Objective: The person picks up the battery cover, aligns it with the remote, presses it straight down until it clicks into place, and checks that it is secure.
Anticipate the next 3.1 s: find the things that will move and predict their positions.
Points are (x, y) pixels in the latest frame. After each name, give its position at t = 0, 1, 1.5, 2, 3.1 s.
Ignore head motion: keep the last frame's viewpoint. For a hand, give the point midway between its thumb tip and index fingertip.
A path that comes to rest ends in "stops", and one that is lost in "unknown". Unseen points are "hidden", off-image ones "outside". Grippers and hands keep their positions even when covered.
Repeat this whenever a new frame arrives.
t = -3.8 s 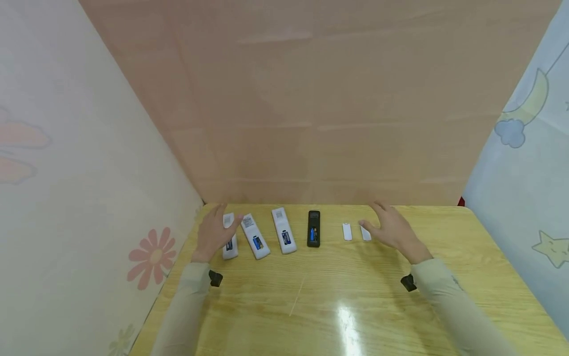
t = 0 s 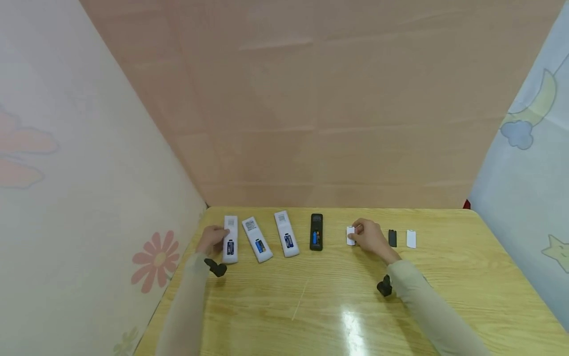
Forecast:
white remote control: (230, 239) (230, 241) (233, 240) (240, 241) (252, 241)
left hand: (227, 233) (227, 237) (231, 235) (236, 234) (249, 232)

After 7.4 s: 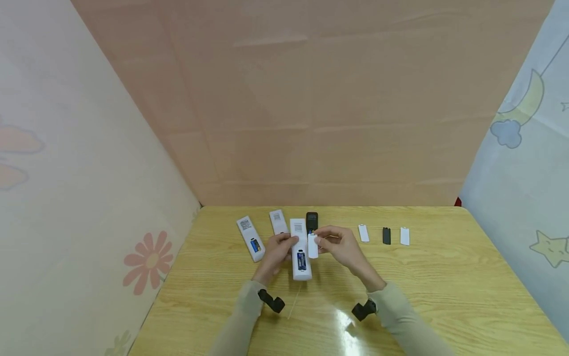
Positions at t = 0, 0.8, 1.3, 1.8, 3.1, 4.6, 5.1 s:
white battery cover: (313, 246) (309, 256) (307, 258) stops
right hand: (319, 240) (314, 249) (312, 252) stops

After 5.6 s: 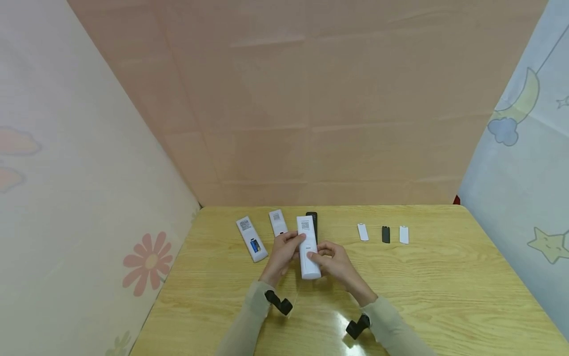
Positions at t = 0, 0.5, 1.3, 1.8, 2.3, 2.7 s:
white remote control: (309, 247) (307, 250) (301, 249) (296, 247) (286, 246) (279, 245)
white battery cover: (309, 260) (309, 264) (303, 262) (299, 261) (290, 259) (282, 258)
left hand: (309, 235) (307, 237) (298, 235) (294, 234) (284, 236) (275, 234)
right hand: (314, 256) (313, 259) (308, 257) (306, 258) (301, 264) (293, 264)

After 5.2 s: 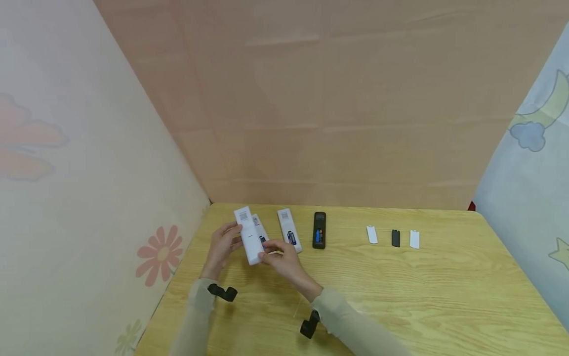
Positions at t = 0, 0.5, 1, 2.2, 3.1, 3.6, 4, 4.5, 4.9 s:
white remote control: (249, 235) (243, 236) (239, 239) (237, 241) (234, 246) stops
white battery cover: (252, 247) (247, 248) (243, 250) (239, 252) (235, 256) stops
left hand: (243, 226) (237, 228) (233, 230) (231, 235) (228, 239) (227, 240) (227, 242) (227, 242) (231, 233)
right hand: (263, 252) (256, 253) (252, 254) (248, 259) (243, 262) (242, 263) (239, 264) (241, 259) (249, 252)

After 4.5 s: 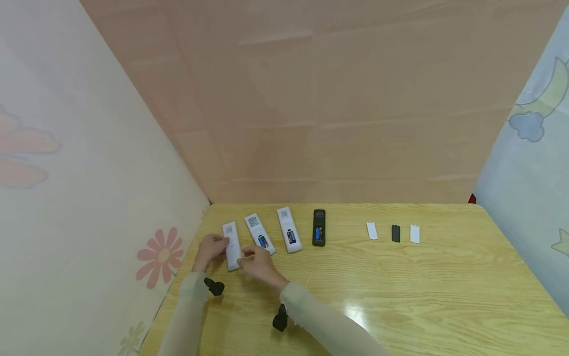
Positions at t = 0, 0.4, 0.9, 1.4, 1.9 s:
left hand: (227, 242) (231, 233) (240, 229) (245, 229) (253, 231)
right hand: (242, 259) (249, 253) (268, 241) (286, 240) (308, 234)

